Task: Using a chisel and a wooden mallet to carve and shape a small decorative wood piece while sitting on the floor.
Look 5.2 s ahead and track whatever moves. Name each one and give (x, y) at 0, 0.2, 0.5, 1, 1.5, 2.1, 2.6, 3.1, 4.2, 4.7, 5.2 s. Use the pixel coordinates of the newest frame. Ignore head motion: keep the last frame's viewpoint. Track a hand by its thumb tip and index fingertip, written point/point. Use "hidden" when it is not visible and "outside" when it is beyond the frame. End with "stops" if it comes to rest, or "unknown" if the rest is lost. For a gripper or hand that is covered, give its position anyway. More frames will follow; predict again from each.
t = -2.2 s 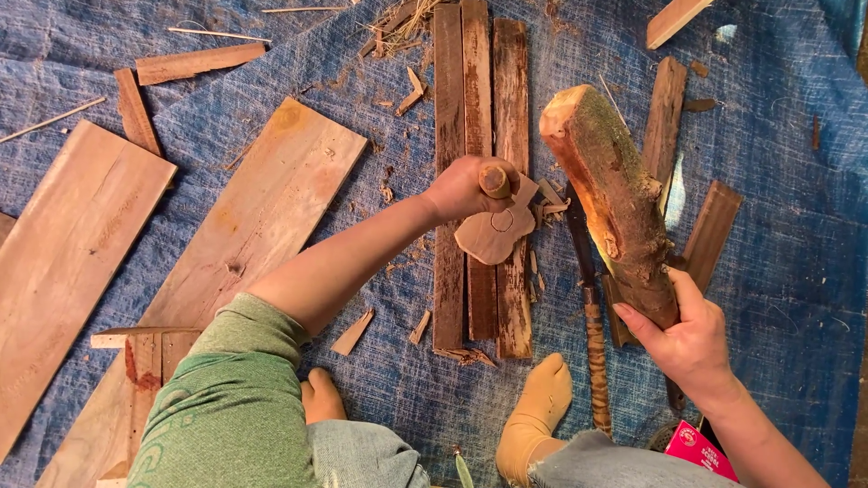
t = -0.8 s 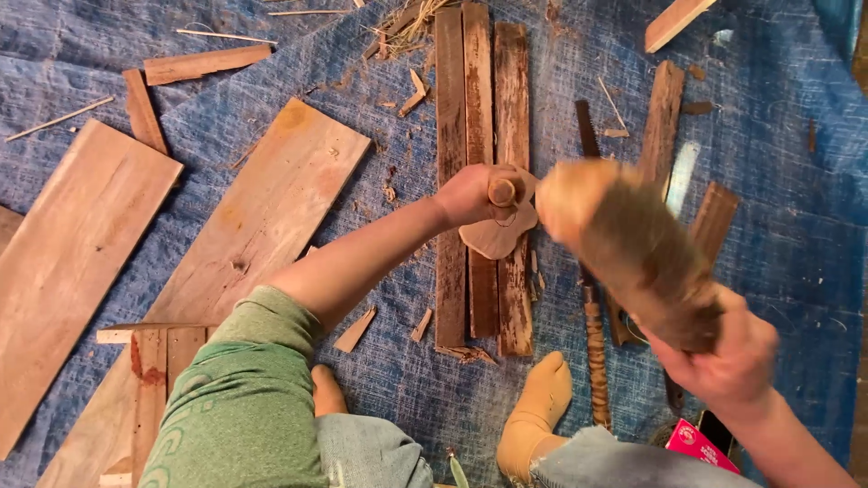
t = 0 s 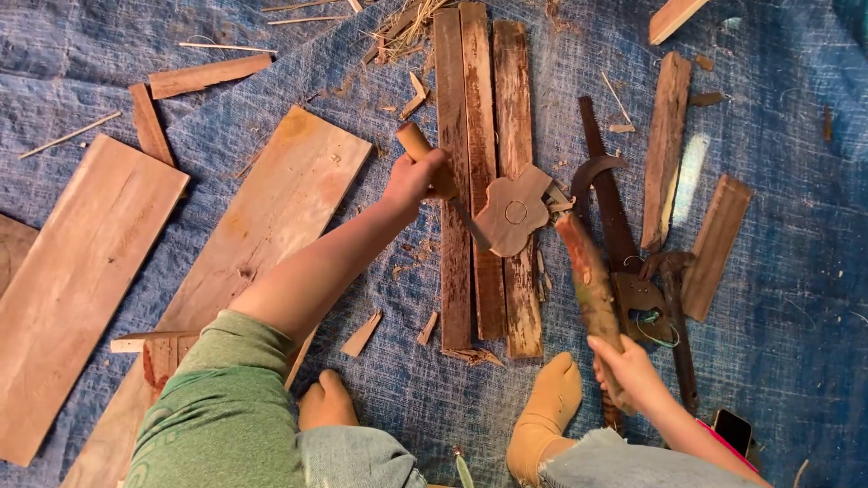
wooden-handled chisel: (442, 182) (437, 190) (428, 184) (407, 182) (458, 166) (534, 186) (588, 203) (573, 191) (516, 190) (513, 193) (573, 187)
rough log mallet: (594, 301) (586, 323) (591, 309) stops
small guitar-shaped wood piece: (514, 213) (514, 213) (514, 213) (512, 217) (502, 215) (513, 210) (517, 225) (518, 225) (505, 231) stops
left hand: (455, 153)/(447, 158) (450, 152)/(440, 167) (438, 141)/(429, 162) (415, 144)/(409, 165) (475, 141)/(461, 149) (513, 226)/(506, 177) (476, 262)/(487, 210) (487, 269)/(499, 230) (480, 274)/(493, 228) (527, 236)/(512, 153) (560, 206)/(576, 163)
right hand: (591, 338)/(595, 348) (584, 357)/(600, 359) (594, 263)/(592, 223) (545, 218)/(533, 189) (527, 232)/(533, 200) (515, 207)/(523, 204) (554, 209)/(556, 207) (544, 199)/(548, 199) (507, 204)/(525, 220) (506, 209)/(530, 224) (385, 257)/(376, 214)

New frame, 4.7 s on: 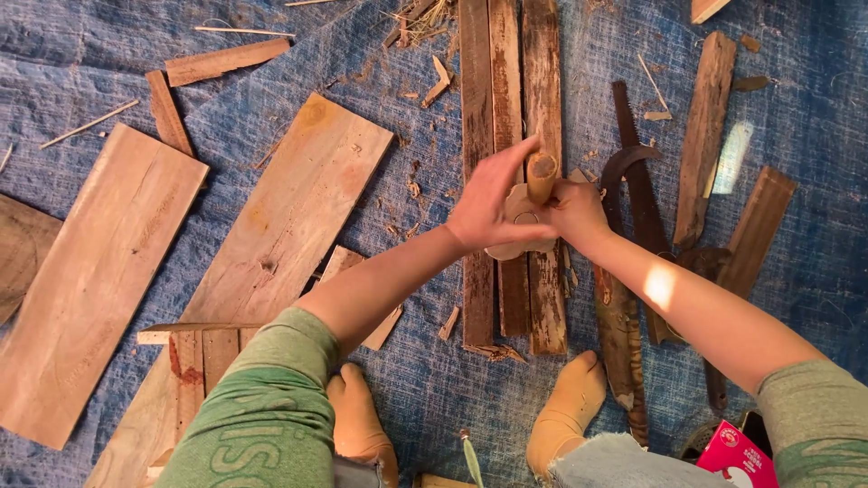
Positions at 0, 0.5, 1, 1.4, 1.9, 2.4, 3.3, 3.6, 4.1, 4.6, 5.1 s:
wooden-handled chisel: (540, 183) (606, 182) (537, 163) (525, 168) (521, 167) (516, 172) (507, 176) (509, 176) (509, 195) (514, 204) (510, 203)
small guitar-shaped wood piece: (523, 222) (523, 222) (523, 222) (523, 222) (527, 217) (520, 221) (522, 214) (521, 213) (526, 213) (533, 211) (536, 208)
left hand: (553, 232)/(541, 143) (590, 202)/(612, 156) (552, 179)/(546, 158) (546, 180)/(535, 161) (539, 181)/(529, 163) (541, 184)/(527, 163) (526, 193)/(529, 175) (530, 194)/(531, 175) (528, 211)/(530, 194) (533, 212)/(532, 198) (530, 216)/(528, 203)
right hand: (531, 200)/(557, 216) (402, 263)/(394, 214) (628, 167)/(609, 175) (609, 233)/(602, 220) (562, 226)/(560, 206) (527, 200)/(534, 199) (527, 193)/(529, 192) (528, 197)/(529, 187) (547, 261)/(529, 238) stops

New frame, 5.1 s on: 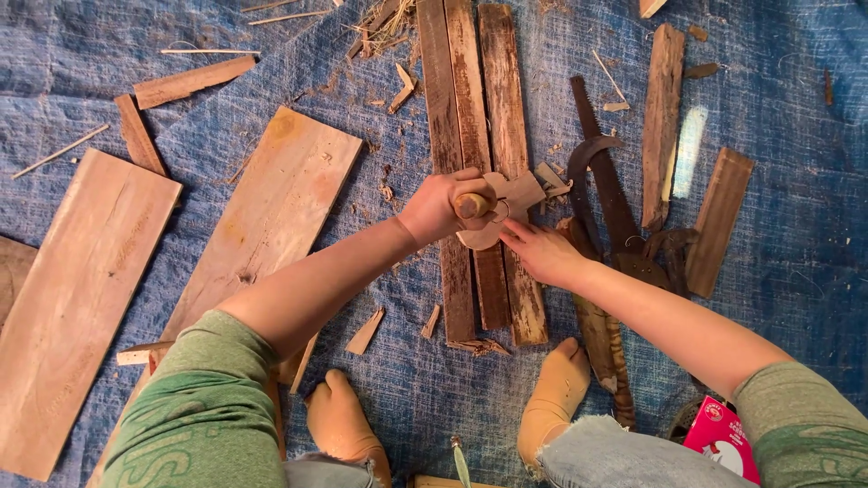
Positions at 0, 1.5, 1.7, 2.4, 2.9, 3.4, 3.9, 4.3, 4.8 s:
wooden-handled chisel: (473, 206) (488, 187) (499, 189) (496, 190) (461, 184) (448, 187) (456, 190) (463, 198) (469, 199)
rough log mallet: (590, 309) (603, 291) (655, 203) (561, 218) (581, 263) (576, 275) stops
left hand: (495, 217)/(491, 204) (506, 204)/(504, 186) (510, 207)/(510, 192) (508, 205)/(501, 198) (474, 189)/(472, 174) (460, 190)/(451, 173) (472, 197)/(466, 181) (481, 207)/(478, 190) (489, 207)/(485, 192)
right hand: (523, 256)/(503, 234) (599, 323)/(604, 312) (629, 288)/(660, 259) (601, 297)/(623, 246) (586, 310)/(607, 282) (579, 318)/(592, 296) (579, 320)/(595, 297) (578, 322)/(592, 299) (575, 323)/(589, 303)

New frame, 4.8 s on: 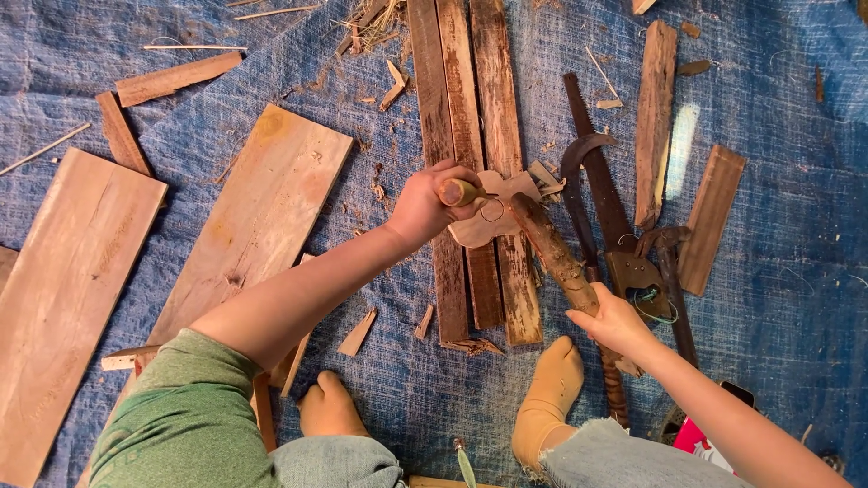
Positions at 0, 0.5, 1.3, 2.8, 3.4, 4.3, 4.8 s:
wooden-handled chisel: (464, 194) (475, 186) (474, 179) (454, 187) (464, 193) (479, 189) (468, 185)
rough log mallet: (567, 274) (617, 176) (570, 203) (561, 271) (560, 269) (638, 189) (544, 228)
right hand: (569, 317)/(582, 298) (618, 283)/(650, 230) (595, 289)/(619, 243) (582, 323)/(601, 297) (581, 322)/(601, 295) (624, 291)/(660, 247) (601, 296)/(625, 245)

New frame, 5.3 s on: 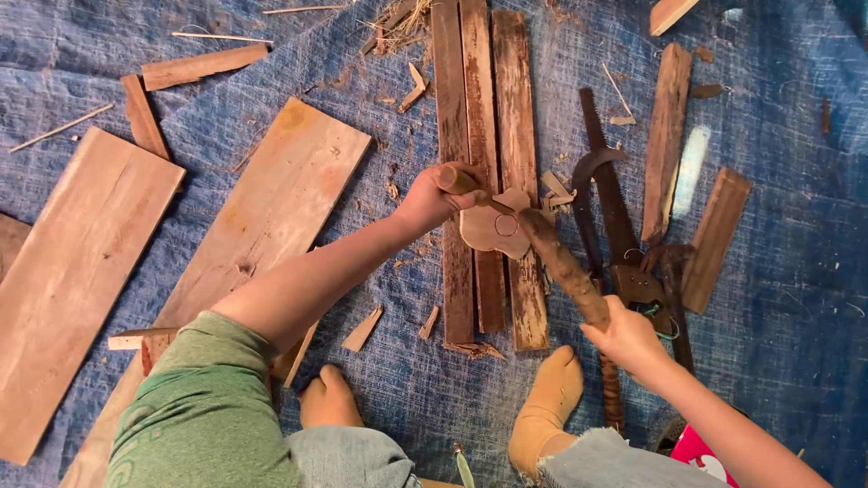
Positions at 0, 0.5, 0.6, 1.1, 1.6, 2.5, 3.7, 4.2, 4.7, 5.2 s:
wooden-handled chisel: (468, 187) (449, 191) (453, 195) (482, 207) (484, 197) (477, 171) (466, 185) (459, 188) (465, 189) (476, 186)
rough log mallet: (567, 274) (561, 277) (561, 280) (562, 279) (570, 238) (584, 291) (543, 293) (541, 292) (542, 289) (648, 201)
left hand: (487, 195)/(483, 180) (457, 185)/(452, 174) (462, 190)/(456, 178) (502, 219)/(501, 205) (497, 220)/(497, 211) (483, 192)/(496, 167) (482, 197)/(482, 180) (474, 201)/(476, 184) (481, 209)/(485, 194) (478, 209)/(484, 196)
right hand: (583, 325)/(601, 304) (576, 330)/(595, 311) (576, 331)/(595, 313) (574, 333)/(594, 311) (619, 302)/(649, 262) (586, 342)/(604, 314) (573, 342)/(588, 312) (571, 342)/(585, 314) (570, 342)/(585, 313) (637, 305)/(654, 273)

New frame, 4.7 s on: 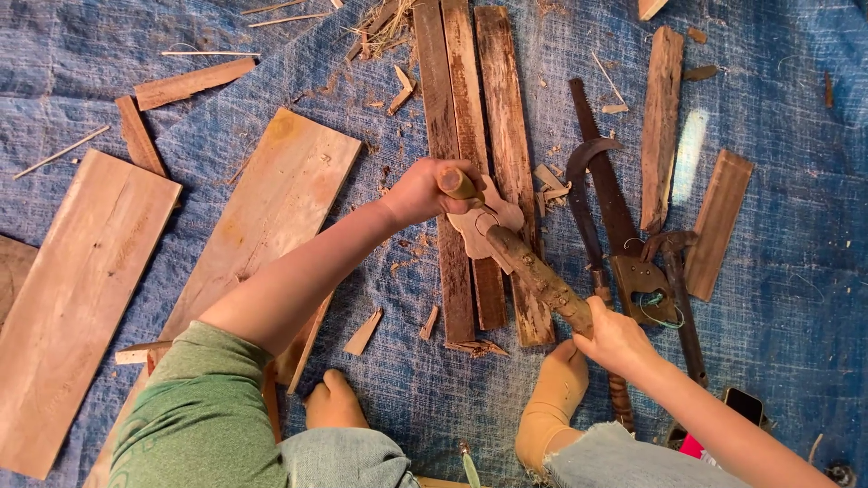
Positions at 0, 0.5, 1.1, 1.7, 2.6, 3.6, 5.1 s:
wooden-handled chisel: (462, 188) (473, 185) (469, 186) (475, 156) (466, 171) (490, 170) (499, 174)
rough log mallet: (547, 286) (645, 194) (561, 209) (585, 293) (559, 301) (601, 237) (670, 161)
left hand: (479, 207)/(482, 192) (476, 208)/(482, 195) (477, 210)/(492, 185) (476, 173)/(488, 151) (475, 188)/(479, 170) (496, 195)/(505, 184) (500, 200)/(512, 188)
right hand: (577, 338)/(592, 309) (636, 302)/(653, 269) (612, 286)/(624, 244) (610, 353)/(620, 335) (583, 357)/(596, 327) (619, 327)/(631, 297) (652, 279)/(697, 227)

